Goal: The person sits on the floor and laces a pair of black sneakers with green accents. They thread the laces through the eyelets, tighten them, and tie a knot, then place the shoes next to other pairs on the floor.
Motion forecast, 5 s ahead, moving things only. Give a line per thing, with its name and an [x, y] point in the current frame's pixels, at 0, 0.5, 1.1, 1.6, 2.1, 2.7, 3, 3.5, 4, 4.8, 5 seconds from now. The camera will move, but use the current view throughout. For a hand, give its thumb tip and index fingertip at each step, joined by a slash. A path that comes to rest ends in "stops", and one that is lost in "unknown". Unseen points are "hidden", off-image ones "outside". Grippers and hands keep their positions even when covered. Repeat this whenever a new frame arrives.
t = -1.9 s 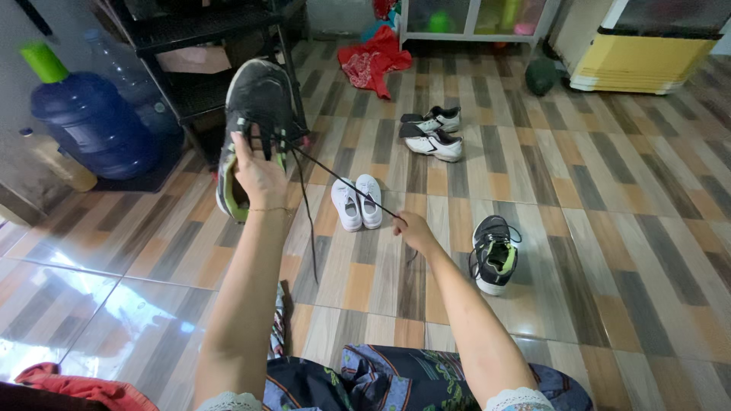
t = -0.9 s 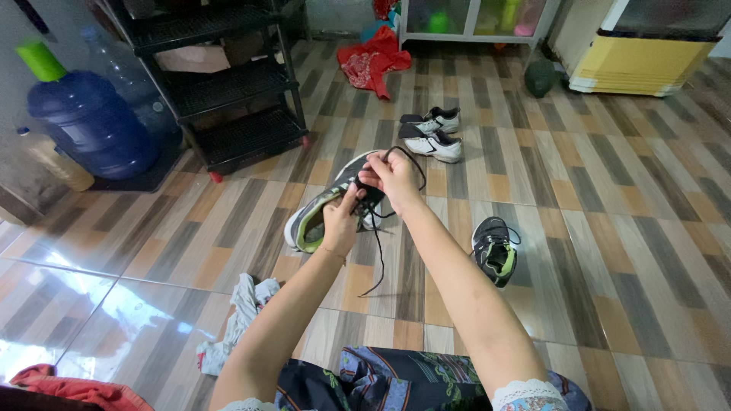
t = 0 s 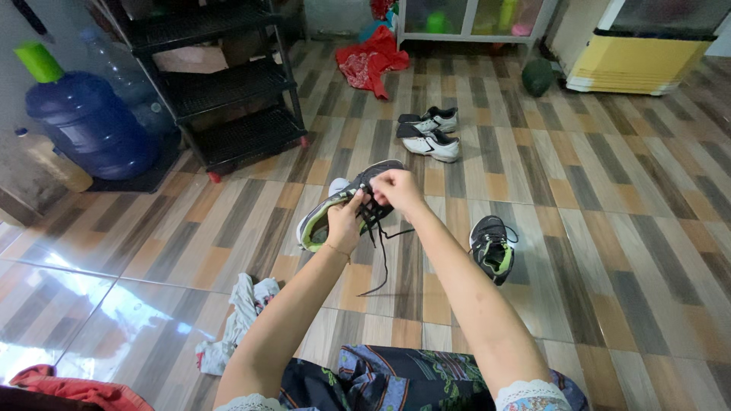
black sneaker with green lining: [348, 202] [348, 200] [346, 188] [338, 175] [344, 176] [356, 174] [365, 174] [376, 165] stops
black shoelace: [375, 217] [370, 222] [371, 196] [364, 207] [362, 203] [376, 205] [384, 201] [394, 189] stops
left hand: [359, 193]/[361, 193] [352, 187]/[353, 190] [347, 183]/[347, 175] [349, 194]/[341, 166] [357, 202]/[341, 170] [371, 191]/[359, 169] [374, 185]/[367, 164] [379, 174]/[376, 158] [381, 168]/[378, 156] stops
right hand: [371, 182]/[372, 184] [364, 224]/[366, 220] [408, 166]/[409, 163] [388, 182]/[381, 177] [383, 186]/[372, 179] [381, 181]/[379, 178] [393, 175]/[387, 172] [396, 166]/[394, 163] [396, 162]/[391, 159] [395, 158]/[384, 147] [390, 164]/[384, 155]

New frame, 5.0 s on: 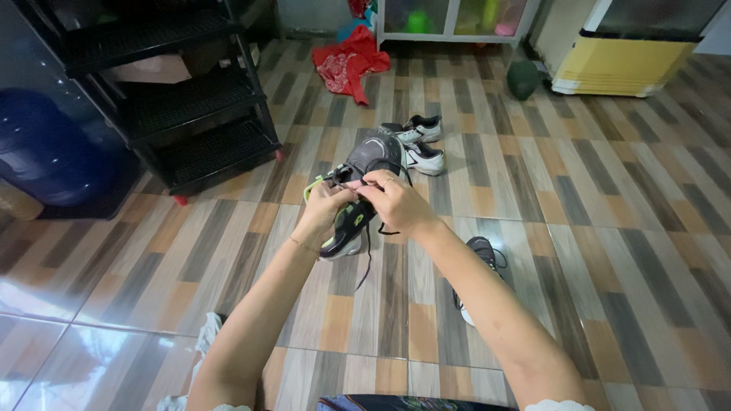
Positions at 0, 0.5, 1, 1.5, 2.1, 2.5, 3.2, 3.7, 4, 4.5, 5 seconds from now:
black sneaker with green lining: [356, 191] [355, 186] [354, 171] [347, 164] [335, 162] [304, 162] [307, 171] [296, 178] [288, 181] [301, 182] [320, 191]
black shoelace: [368, 221] [370, 221] [376, 228] [374, 181] [366, 175] [338, 185] [335, 184] [328, 205] [313, 217] [318, 223] [340, 241]
left hand: [354, 195]/[351, 183] [356, 197]/[354, 182] [359, 189]/[355, 172] [355, 183]/[335, 169] [349, 179]/[325, 163] [322, 170]/[296, 168] [323, 186]/[298, 176] [318, 192]/[282, 173] [309, 191]/[283, 174] [321, 195]/[293, 172] [320, 199]/[325, 186]
right hand: [367, 197]/[360, 188] [366, 194]/[362, 190] [369, 194]/[362, 185] [344, 223]/[340, 218] [366, 183]/[372, 177] [340, 228]/[337, 227] [344, 199]/[347, 199] [332, 229]/[340, 228] [312, 291]/[323, 284] [304, 314]/[314, 308] [341, 228]/[338, 231]

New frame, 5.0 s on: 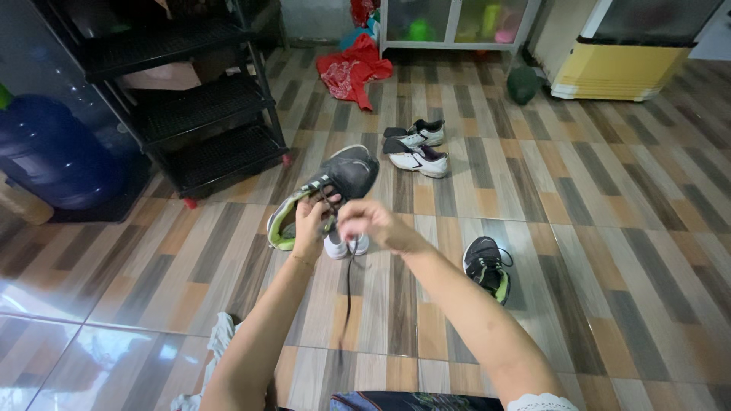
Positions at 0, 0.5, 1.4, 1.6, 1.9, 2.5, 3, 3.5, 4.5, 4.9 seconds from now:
black sneaker with green lining: [326, 194] [314, 227] [349, 315] [348, 317] [345, 315] [356, 289] [370, 247] [368, 262] [368, 276] [365, 296]
black shoelace: [346, 240] [363, 198] [354, 249] [361, 245] [372, 244] [366, 249] [382, 250] [387, 252] [386, 281] [380, 285]
left hand: [326, 202]/[330, 189] [303, 214]/[316, 215] [352, 298]/[356, 301] [353, 306]/[351, 305] [330, 294]/[331, 286] [346, 276]/[345, 270] [355, 237]/[363, 226] [357, 244]/[368, 224] [365, 280]/[371, 267] [356, 287]/[367, 270]
right hand: [346, 228]/[344, 231] [430, 135]/[423, 125] [358, 197]/[344, 186] [367, 191]/[353, 184] [373, 191]/[369, 158] [376, 211]/[366, 194] [379, 215]/[370, 206] [382, 211]/[374, 185] [364, 247]/[368, 248] [371, 223]/[368, 222]

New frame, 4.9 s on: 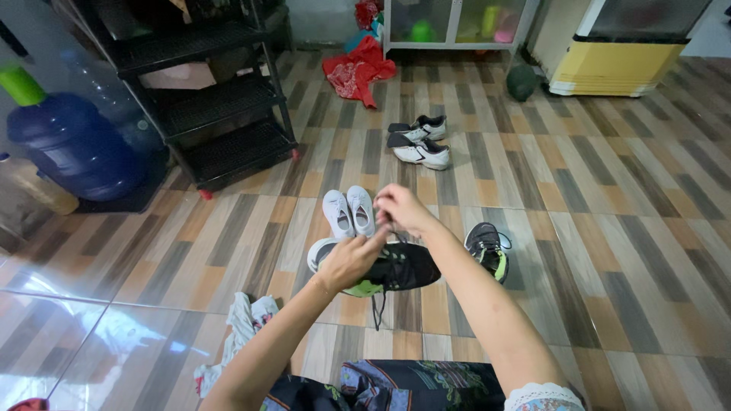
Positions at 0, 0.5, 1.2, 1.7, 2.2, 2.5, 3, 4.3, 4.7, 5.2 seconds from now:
black sneaker with green lining: [377, 265] [348, 235] [355, 242] [359, 242] [365, 245] [364, 245] [364, 248] [361, 254] [372, 271] [346, 278]
black shoelace: [389, 258] [370, 231] [377, 240] [382, 242] [385, 245] [385, 248] [385, 250] [381, 258] [385, 244] [375, 223]
left hand: [369, 257]/[378, 241] [335, 217]/[340, 206] [346, 225]/[358, 213] [348, 223]/[362, 211] [352, 225]/[365, 214] [354, 225]/[366, 215] [354, 225]/[365, 217] [351, 230]/[359, 223] [364, 250]/[373, 244] [341, 257]/[351, 253]
right hand: [380, 201]/[377, 201] [373, 204]/[375, 203] [379, 209]/[378, 206] [383, 212]/[381, 210] [380, 215]/[378, 213] [380, 215]/[379, 212] [378, 216]/[373, 213] [371, 224]/[371, 219] [377, 171]/[377, 173] [450, 95]/[447, 94]

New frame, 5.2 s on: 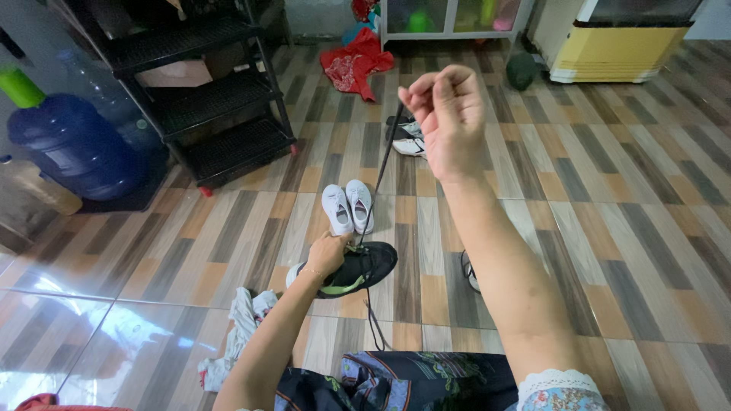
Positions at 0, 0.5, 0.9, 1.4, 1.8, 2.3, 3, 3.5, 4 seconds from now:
black sneaker with green lining: [346, 268] [345, 263] [345, 257] [360, 239] [371, 245] [379, 253] [381, 259] [365, 239] [352, 220]
black shoelace: [370, 211] [366, 190] [361, 234] [371, 235] [377, 248] [375, 247] [383, 239] [363, 223] [360, 214]
left hand: [341, 248]/[351, 244] [331, 252]/[335, 235] [328, 246]/[334, 230] [340, 240]/[345, 222] [354, 240]/[354, 225] [360, 242]/[368, 229] [364, 248]/[374, 236] [344, 231]/[352, 218] [328, 222]/[331, 208]
right hand: [441, 81]/[439, 80] [472, 66]/[471, 58] [446, 91]/[445, 89] [384, 217]/[378, 203] [370, 232]/[365, 225] [374, 216]/[370, 214] [372, 201]/[367, 199] [380, 231]/[382, 227] [377, 229]/[375, 221]

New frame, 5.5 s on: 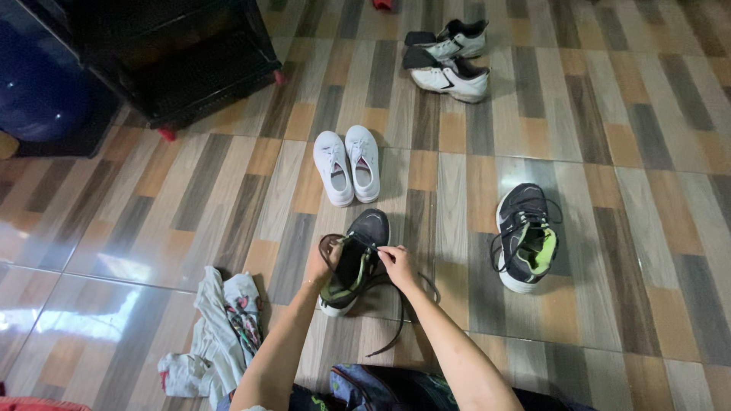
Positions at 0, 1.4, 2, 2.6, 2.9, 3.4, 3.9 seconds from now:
black shoelace: [377, 268] [385, 282] [383, 277] [393, 267] [381, 281] [379, 280] [374, 278]
left hand: [339, 246]/[340, 240] [342, 229]/[343, 234] [320, 251]/[309, 241] [353, 294]/[345, 274] [329, 275]/[324, 262] [358, 272]/[353, 250] [356, 266]/[351, 258]
right hand: [380, 252]/[380, 247] [381, 263]/[379, 255] [412, 245]/[408, 236] [387, 276]/[384, 273] [384, 280]/[383, 279] [374, 265]/[374, 261] [369, 261]/[369, 258]

